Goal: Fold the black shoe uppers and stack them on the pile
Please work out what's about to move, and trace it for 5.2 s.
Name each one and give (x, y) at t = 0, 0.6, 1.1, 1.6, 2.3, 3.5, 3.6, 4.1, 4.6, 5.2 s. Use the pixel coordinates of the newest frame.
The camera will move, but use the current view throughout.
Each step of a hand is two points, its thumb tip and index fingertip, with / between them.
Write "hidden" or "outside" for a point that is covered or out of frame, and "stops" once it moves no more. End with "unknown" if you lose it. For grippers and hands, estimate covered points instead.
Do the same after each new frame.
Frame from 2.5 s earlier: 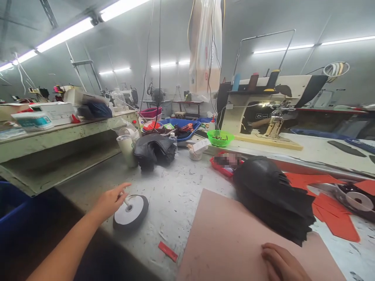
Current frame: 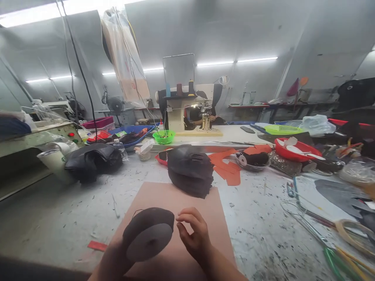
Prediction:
spool of black tape with white sides: (149, 233) (161, 231) (163, 237) (165, 216) (165, 215) (169, 215) (169, 214) (169, 215) (166, 231) (165, 276)
left hand: (129, 231)/(135, 216) (149, 245)/(160, 218) (141, 227)/(157, 217) (127, 212)/(163, 214) (137, 212)/(165, 214) (165, 226)/(164, 213) (165, 226)/(165, 213) (165, 226)/(164, 214) (161, 248)/(160, 227) (156, 279)/(166, 250)
right hand: (181, 224)/(178, 222) (182, 220)/(177, 221) (185, 221)/(183, 224) (177, 217)/(169, 209) (177, 215)/(172, 207) (180, 211)/(171, 228) (180, 211)/(171, 229) (180, 211)/(172, 232) (177, 223)/(170, 238) (183, 253)/(186, 258)

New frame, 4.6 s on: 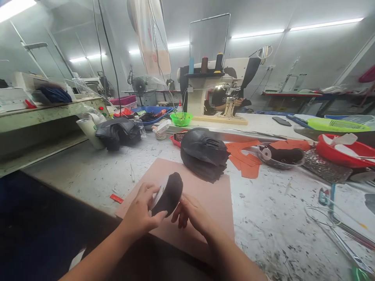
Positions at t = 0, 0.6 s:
spool of black tape with white sides: (168, 196) (161, 223)
left hand: (163, 210)/(164, 193) (154, 229)/(166, 211)
right hand: (180, 193)/(172, 205) (181, 217)/(183, 222)

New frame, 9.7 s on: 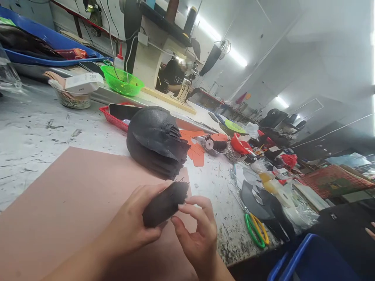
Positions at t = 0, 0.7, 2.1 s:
left hand: (157, 215)/(169, 187) (157, 215)/(170, 187) (156, 211)/(157, 179)
right hand: (182, 217)/(183, 210) (183, 216)/(182, 217) (222, 234)/(226, 250)

